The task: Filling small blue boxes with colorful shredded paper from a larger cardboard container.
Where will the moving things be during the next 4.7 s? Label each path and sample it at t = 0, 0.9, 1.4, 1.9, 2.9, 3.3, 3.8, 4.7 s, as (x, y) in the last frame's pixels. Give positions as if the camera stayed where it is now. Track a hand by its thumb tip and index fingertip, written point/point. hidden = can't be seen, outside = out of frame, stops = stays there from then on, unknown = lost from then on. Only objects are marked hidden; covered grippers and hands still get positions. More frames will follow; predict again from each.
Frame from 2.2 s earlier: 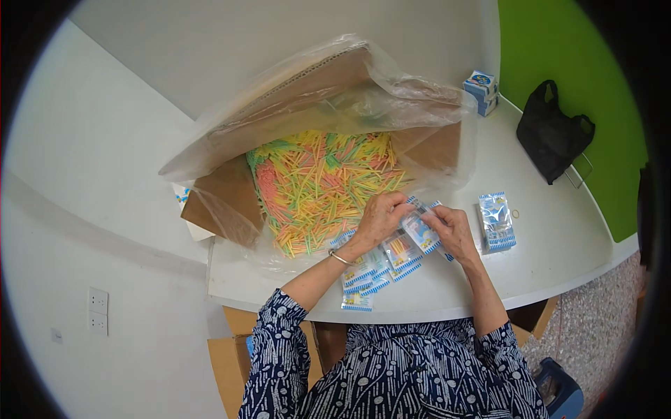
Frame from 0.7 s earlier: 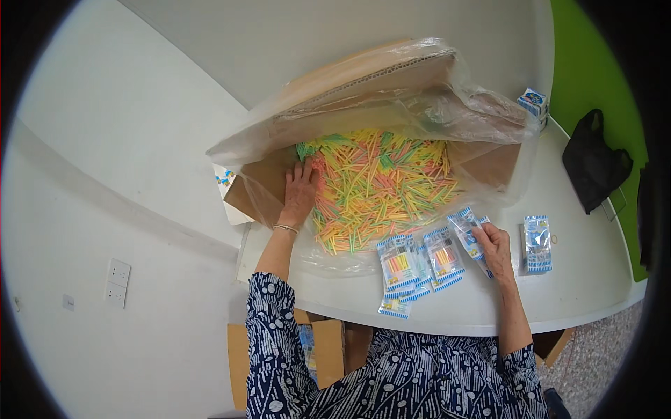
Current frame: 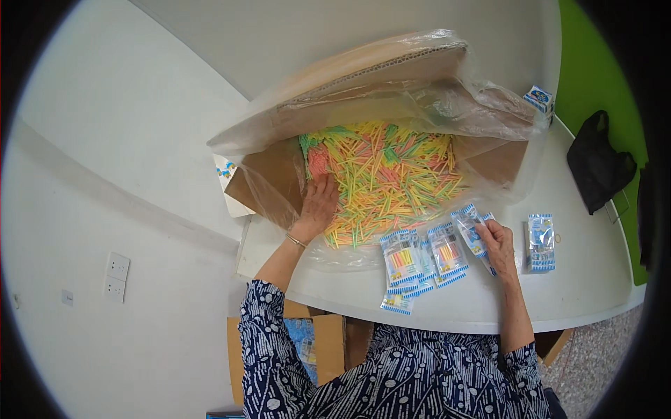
blue and clear plastic packet: (471, 229) (468, 212) (430, 174) (425, 174) (435, 211) (438, 216) (439, 215) (427, 201)
bunch of mostly pink paper strips: (320, 184) (331, 187) (393, 172) (388, 171) (408, 163) (419, 172) (421, 177) (429, 208)
left hand: (332, 204)/(334, 185) (338, 184)/(338, 181) (408, 176)/(415, 173) (400, 173)/(406, 174) (420, 164)/(429, 174) (432, 182)/(441, 194) (433, 186)/(444, 196) (420, 184)/(425, 172)
right hand: (479, 225)/(484, 241) (474, 211)/(472, 221) (428, 177)/(421, 173) (426, 174)/(419, 171) (442, 210)/(436, 213) (444, 215)/(436, 217) (443, 212)/(436, 212) (434, 201)/(427, 200)

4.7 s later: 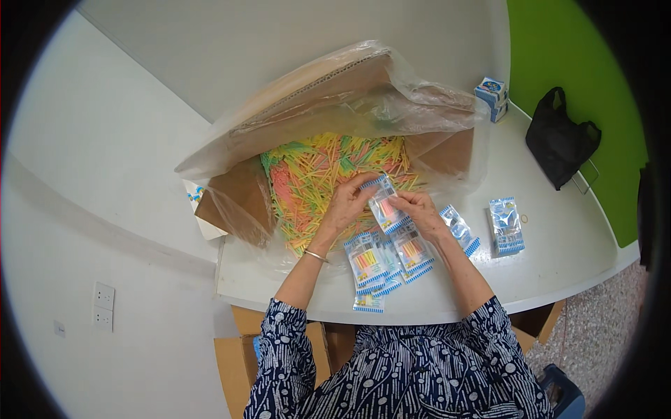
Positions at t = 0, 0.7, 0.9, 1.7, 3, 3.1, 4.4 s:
blue and clear plastic packet: (385, 203) (400, 219) (405, 238) (406, 251) stops
blue and clear plastic packet: (459, 229) (459, 229) (459, 229) (444, 234) (394, 203) (394, 203) (426, 196)
bunch of mostly pink paper strips: (387, 209) (398, 226) (407, 243) (407, 252) stops
bunch of mostly yellow paper strips: hidden hidden hidden hidden (335, 169) (336, 169) (353, 181)
left hand: (375, 187)/(379, 176) (400, 208)/(399, 194) (406, 225)/(406, 212) (316, 208)/(326, 192) (348, 172)/(358, 178) (349, 172)/(357, 178) (371, 193)/(371, 180)
right hand: (392, 202)/(385, 202) (398, 227)/(395, 227) (427, 229)/(435, 223) (461, 225)/(465, 219) (400, 195)/(399, 198) (400, 195)/(399, 198) (428, 191)/(424, 195)

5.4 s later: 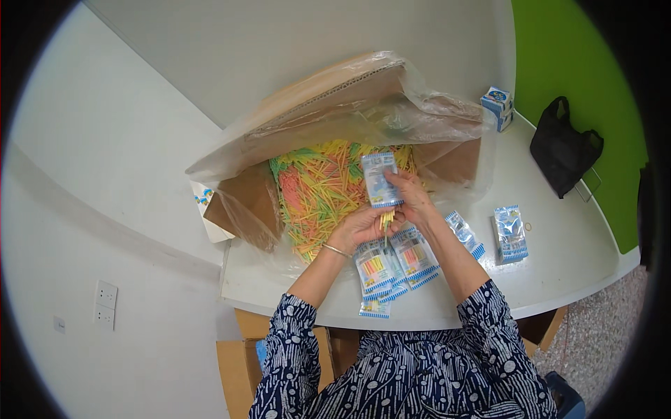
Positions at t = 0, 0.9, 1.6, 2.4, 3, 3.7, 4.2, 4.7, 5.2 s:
blue and clear plastic packet: (382, 179) (396, 216) (400, 218) (411, 236) (416, 258) stops
blue and clear plastic packet: (464, 235) (464, 235) (464, 235) (464, 235) (464, 235) (461, 238) (463, 241) (443, 205) (390, 176)
bunch of mostly yellow paper strips: (386, 221) (355, 170) (396, 215) (412, 238) (416, 262) stops
bunch of mixed orange and yellow paper strips: hidden hidden hidden hidden hidden hidden (377, 183) (375, 184) (383, 220)
left hand: (392, 204)/(400, 207) (358, 160)/(372, 160) (381, 188)/(393, 186) (411, 222)/(412, 205) (419, 248)/(418, 235) (398, 207)/(395, 193) (393, 198)/(391, 187) (382, 184)/(387, 188) (395, 206)/(399, 208)
right hand: (385, 171)/(378, 175) (399, 209)/(395, 215) (405, 213)/(397, 212) (408, 242)/(407, 247) (438, 244)/(450, 242) (467, 234)/(472, 224) (465, 238)/(475, 234) (436, 207)/(430, 206) (386, 176)/(380, 178)

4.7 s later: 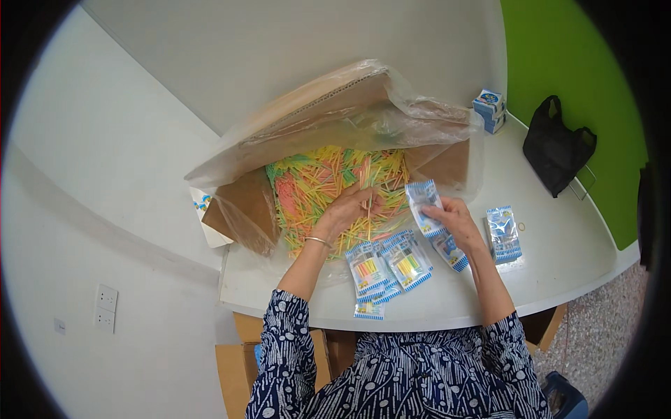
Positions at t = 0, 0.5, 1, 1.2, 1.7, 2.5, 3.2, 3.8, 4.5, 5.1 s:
blue and clear plastic packet: (426, 206) (376, 180) (389, 179) (392, 201) (394, 225) (396, 224) (395, 218) (396, 213) (407, 225) (400, 222)
bunch of mixed orange and yellow paper strips: (366, 189) (374, 224) (367, 204) (359, 189) (354, 165) (384, 203) (394, 222) (395, 218) (409, 231) (404, 228)
left hand: (373, 188)/(379, 193) (386, 210)/(391, 212) (375, 193)/(380, 197) (367, 184)/(373, 184) (367, 167)/(378, 162) (378, 187)/(396, 190) (379, 189)/(387, 181) (391, 202)/(385, 184) (404, 214)/(401, 197) (337, 236)/(334, 237)
right hand: (426, 209)/(421, 209) (376, 181)/(371, 183) (393, 179)/(391, 175) (396, 206)/(395, 204) (397, 231)/(392, 227) (396, 228)/(391, 226) (395, 221)/(391, 224) (394, 223)/(389, 219) (406, 234)/(404, 233) (399, 231)/(400, 239)

